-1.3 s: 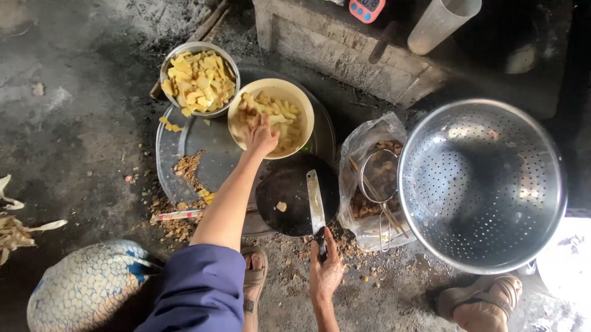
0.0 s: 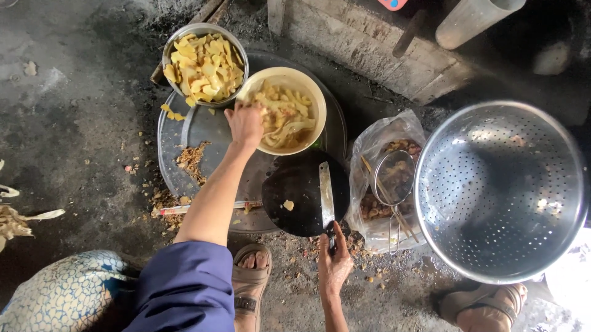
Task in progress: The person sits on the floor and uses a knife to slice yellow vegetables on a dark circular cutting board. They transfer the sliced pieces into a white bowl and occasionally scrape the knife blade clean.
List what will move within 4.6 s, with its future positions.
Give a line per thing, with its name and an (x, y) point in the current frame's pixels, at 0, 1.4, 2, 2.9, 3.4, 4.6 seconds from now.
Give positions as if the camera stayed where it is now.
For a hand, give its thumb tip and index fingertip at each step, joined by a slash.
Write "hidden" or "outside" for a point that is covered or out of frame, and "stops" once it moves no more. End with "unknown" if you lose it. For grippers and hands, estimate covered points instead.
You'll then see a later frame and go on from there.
kitchen knife with dark handle: (328, 208) (335, 217) (326, 236) (324, 238) (333, 245) (332, 246)
peeled ginger piece: hidden (287, 138) (318, 213) (316, 220) (315, 219) (310, 209)
left hand: (255, 119)/(257, 109) (281, 126)/(281, 123) (325, 207)/(320, 209) (321, 212)/(322, 208) (310, 215)/(314, 202) (308, 204)/(302, 197)
right hand: (322, 235)/(335, 223) (330, 243)/(341, 228) (330, 251)/(327, 240) (330, 253)/(326, 242) (341, 253)/(336, 243) (340, 254)/(336, 244)

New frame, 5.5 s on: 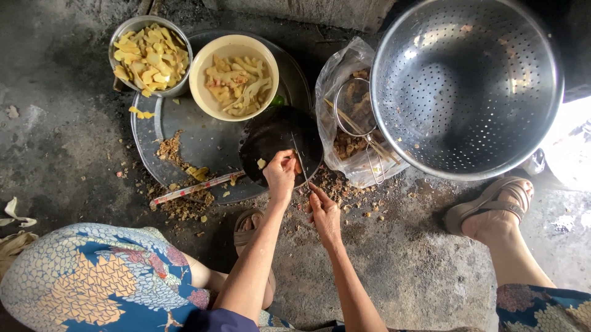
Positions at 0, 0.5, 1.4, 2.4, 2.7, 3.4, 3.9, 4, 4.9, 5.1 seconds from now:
right hand: (313, 193)/(309, 185) (318, 195)/(313, 186) (315, 201)/(313, 191) (316, 193)/(313, 185) (315, 198)/(312, 190) (317, 205)/(314, 196) (315, 201)/(313, 193) (315, 199)/(312, 191) (315, 190)/(312, 184) (314, 198)/(312, 191)

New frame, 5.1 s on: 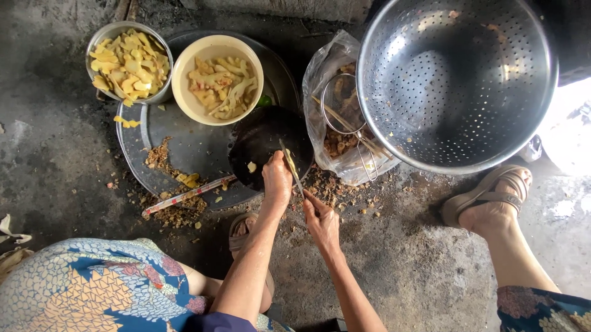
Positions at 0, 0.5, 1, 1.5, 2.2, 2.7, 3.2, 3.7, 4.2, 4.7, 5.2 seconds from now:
right hand: (306, 202)/(304, 194) (308, 209)/(305, 200) (308, 205)/(305, 197) (304, 196)/(302, 189) (301, 188)/(301, 182) (296, 186)/(297, 181) (305, 202)/(304, 196) (307, 207)/(304, 200) (306, 204)/(302, 197) (303, 194)/(300, 188) (303, 190)/(302, 184)

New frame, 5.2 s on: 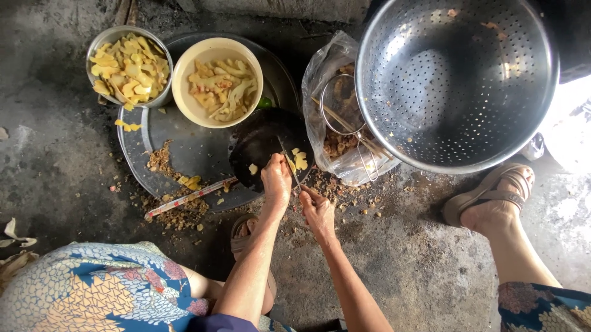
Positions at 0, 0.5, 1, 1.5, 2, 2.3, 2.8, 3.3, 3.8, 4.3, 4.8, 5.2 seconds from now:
kitchen knife with dark handle: (296, 180) (296, 193) (297, 194) (298, 189) (296, 182) (295, 180) (291, 181) (294, 181) (301, 180) (298, 184) (298, 176) (302, 179)
peeled ginger piece: (285, 164) (281, 164) (281, 164) (283, 164) (284, 164) (283, 164) (269, 167) (269, 165) (268, 167) stops
bunch of thin ginger slices: (300, 160) (300, 160) (300, 160) (300, 160) (300, 160) (300, 160) (300, 160) (290, 162) (268, 151) (295, 144) (222, 113) hidden
left hand: (285, 164)/(288, 160) (284, 163)/(286, 161) (286, 162)/(286, 162) (287, 164)/(287, 162) (287, 164)/(288, 163) (285, 166)/(287, 163) (265, 171)/(258, 155) (291, 164)/(280, 165) (271, 151)/(263, 151) (292, 146)/(298, 149) (224, 120)/(220, 113) (226, 149)/(225, 138)
right hand: (303, 194)/(301, 188) (305, 211)/(303, 204) (306, 212)/(304, 205) (305, 205)/(302, 198) (303, 198)/(301, 191) (301, 193)/(300, 188) (295, 201)/(308, 183) (297, 206)/(307, 193) (304, 204)/(312, 194) (300, 209)/(307, 195) (302, 206)/(312, 196) (304, 205)/(312, 199)

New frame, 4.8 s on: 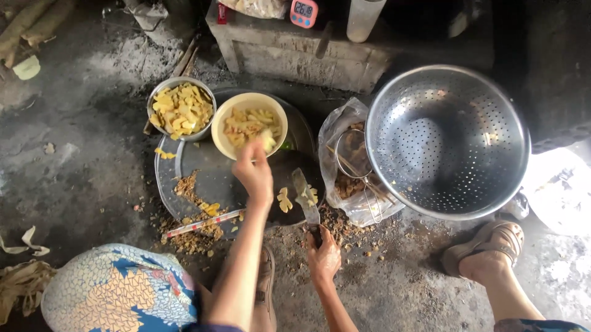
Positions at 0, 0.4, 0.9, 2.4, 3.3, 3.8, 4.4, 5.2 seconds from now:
kitchen knife with dark handle: (309, 208) (313, 211) (329, 206) (317, 206) (303, 220) stops
thin ginger slice: (308, 196) (305, 202) (310, 202) (238, 155) hidden hidden hidden hidden
left hand: (261, 148)/(260, 142) (250, 177)/(251, 167) (315, 212)/(311, 190) (248, 153)/(244, 145) (280, 205)/(275, 204) (291, 202)/(286, 200) (294, 201)/(292, 191) (293, 201)/(295, 197)
right hand: (310, 236)/(320, 228) (314, 235)/(321, 231) (327, 232)/(337, 225) (317, 232)/(327, 225) (307, 233)/(305, 224) stops

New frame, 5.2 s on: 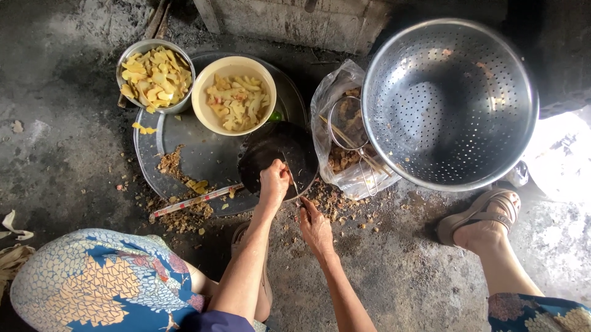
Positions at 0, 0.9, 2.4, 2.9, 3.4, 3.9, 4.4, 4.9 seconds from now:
right hand: (301, 210)/(297, 198) (307, 222)/(307, 210) (305, 218)/(302, 206) (303, 208)/(298, 198) (302, 205)/(297, 195) (301, 201)/(296, 192) (301, 199)/(296, 190) (301, 203)/(297, 195)

